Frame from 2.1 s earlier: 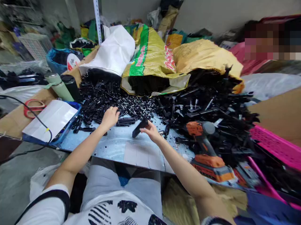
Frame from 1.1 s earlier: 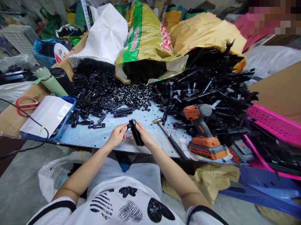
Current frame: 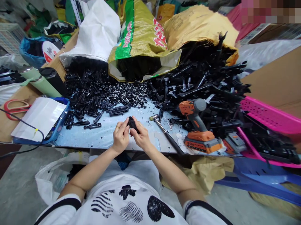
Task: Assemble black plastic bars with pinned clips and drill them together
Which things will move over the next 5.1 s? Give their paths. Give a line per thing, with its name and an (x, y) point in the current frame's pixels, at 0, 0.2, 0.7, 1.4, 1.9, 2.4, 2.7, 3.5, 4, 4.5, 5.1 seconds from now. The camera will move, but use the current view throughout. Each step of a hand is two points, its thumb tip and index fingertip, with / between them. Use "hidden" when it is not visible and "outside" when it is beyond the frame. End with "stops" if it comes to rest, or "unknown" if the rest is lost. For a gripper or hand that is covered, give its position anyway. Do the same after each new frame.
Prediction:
black plastic bar: (133, 125) (133, 123) (130, 129) (129, 137) (128, 135) (126, 136) (122, 134) (120, 136) (129, 133) stops
small black pinned clip: (129, 123) (130, 121) (126, 124) (124, 138) (123, 146) hidden hidden hidden (123, 140) stops
forked black plastic bar: hidden hidden hidden hidden hidden hidden (146, 106) (141, 138) (144, 139) (147, 140) (147, 140)
left hand: (126, 127)/(127, 117) (127, 125)/(129, 116) (124, 122)/(126, 115) (123, 136)/(121, 127) (124, 136)/(128, 131) (132, 138)/(134, 132) (128, 136)/(130, 131) (133, 142)/(131, 131) (139, 118)/(139, 114) (135, 110)/(137, 108) (119, 130)/(121, 127)
right hand: (132, 128)/(132, 115) (131, 128)/(132, 114) (129, 125)/(129, 114) (153, 115)/(154, 113) (165, 98)/(167, 93) (159, 103)/(156, 100) (153, 107)/(152, 105) (141, 139)/(139, 137) (143, 140)/(146, 137) (148, 108)/(148, 107) (145, 116)/(144, 114)

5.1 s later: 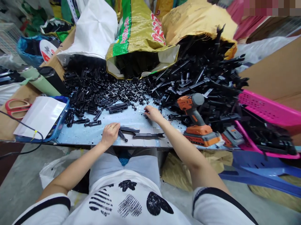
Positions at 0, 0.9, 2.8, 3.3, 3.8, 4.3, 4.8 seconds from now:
black plastic bar: (129, 130) (131, 131) (121, 131) (130, 134) (123, 134) (130, 175) (122, 114)
forked black plastic bar: (149, 136) (149, 136) (149, 136) (138, 136) (128, 136) (145, 183) hidden
left hand: (119, 127)/(121, 124) (126, 132)/(128, 126) unknown
right hand: (145, 113)/(144, 111) (137, 128)/(139, 128) (124, 136)/(122, 129) (139, 139)/(148, 136) (132, 138)/(142, 135) (137, 165)/(130, 165) (160, 112)/(162, 110)

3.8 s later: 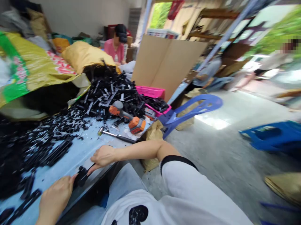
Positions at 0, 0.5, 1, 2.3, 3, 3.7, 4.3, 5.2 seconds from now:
black plastic bar: (78, 178) outside (68, 155) (63, 159) stops
forked black plastic bar: (88, 173) (123, 208) hidden hidden hidden hidden hidden hidden
black plastic bar: hidden hidden hidden hidden (91, 155) (81, 162) (86, 171) (74, 179)
small black pinned clip: hidden hidden hidden (82, 166) (74, 172) (75, 167) hidden hidden
left hand: (74, 178)/(71, 183) outside/(96, 211) (72, 155)/(69, 147) (82, 173)/(81, 173) (75, 176)/(76, 177) (75, 173)/(74, 163) (78, 176)/(71, 166) (84, 162)/(84, 157)
right hand: (89, 175)/(98, 161) (97, 208)/(96, 212) (104, 127)/(105, 124) (58, 113)/(64, 109) (95, 158)/(89, 151) (82, 166)/(73, 158) (82, 146)/(77, 142) (99, 164)/(97, 159)

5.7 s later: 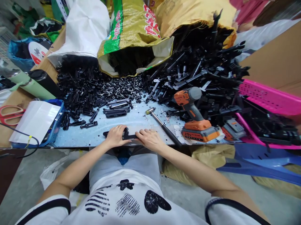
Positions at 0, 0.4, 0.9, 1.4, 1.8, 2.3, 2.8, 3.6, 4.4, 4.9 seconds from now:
forked black plastic bar: (138, 136) (137, 135) (137, 136) (135, 127) (134, 130) (134, 131) (135, 131) (136, 131) (132, 131) (134, 133)
small hammer with black handle: (163, 126) (163, 126) (163, 126) (163, 126) (163, 126) (163, 126) (163, 126) (165, 116) (162, 127) (162, 127)
left hand: (132, 141)/(128, 128) (130, 139)/(127, 125) (130, 141)/(129, 131) (116, 131)/(116, 128) (116, 129)/(117, 127) (117, 128)/(115, 119) (143, 149)/(143, 138) (151, 154)/(143, 133) (119, 133)/(115, 137) (126, 137)/(124, 127)
right hand: (136, 138)/(138, 135) (135, 136)/(139, 133) (134, 139)/(138, 135) (134, 126)/(137, 129) (133, 131)/(136, 131) (133, 131)/(137, 131) (142, 127)/(145, 121) (167, 124)/(166, 126) (139, 135)/(140, 125) (133, 134)/(135, 132)

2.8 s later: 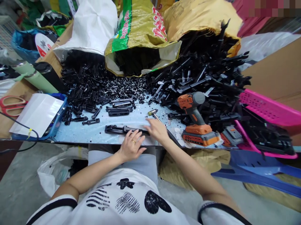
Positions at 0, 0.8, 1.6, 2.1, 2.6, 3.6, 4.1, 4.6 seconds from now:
black plastic bar: (116, 130) (116, 130) (115, 132) (115, 132) (124, 127) stops
small hammer with black handle: (166, 128) (169, 118) (163, 127) stops
left hand: (145, 149)/(145, 137) (150, 154)/(144, 133) (121, 131)/(117, 135) (127, 135)/(126, 126) (131, 102)/(132, 100) (121, 112)/(123, 107) (110, 121)/(117, 120) (116, 125)/(118, 122)
right hand: (144, 127)/(147, 121) (171, 126)/(168, 127) (141, 134)/(142, 125) (135, 133)/(137, 131) (140, 135)/(144, 132) (140, 126)/(136, 125) (137, 129)/(133, 130) (136, 130)/(132, 126)

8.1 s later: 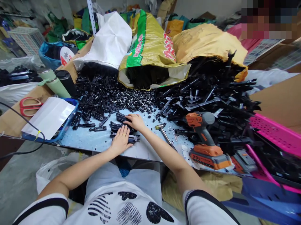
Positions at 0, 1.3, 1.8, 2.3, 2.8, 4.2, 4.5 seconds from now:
black plastic bar: (123, 136) (129, 123) stops
black plastic bar: (127, 140) (127, 128) stops
assembled black plastic bar: (125, 119) (131, 112) stops
black plastic bar: hidden (136, 91) (137, 145) (149, 149) (140, 139) hidden (135, 146)
small black pinned clip: hidden hidden (123, 136) (124, 134) (133, 135) hidden hidden
left hand: (133, 144)/(129, 130) (107, 104)/(105, 102) (121, 141)/(121, 136) (121, 137)/(123, 132) (132, 139)/(134, 132) unknown
right hand: (125, 121)/(125, 116) (139, 94)/(140, 95) (138, 148)/(138, 138) (152, 152)/(150, 144) (139, 140)/(135, 129) (162, 111)/(169, 105) (165, 107)/(174, 101)

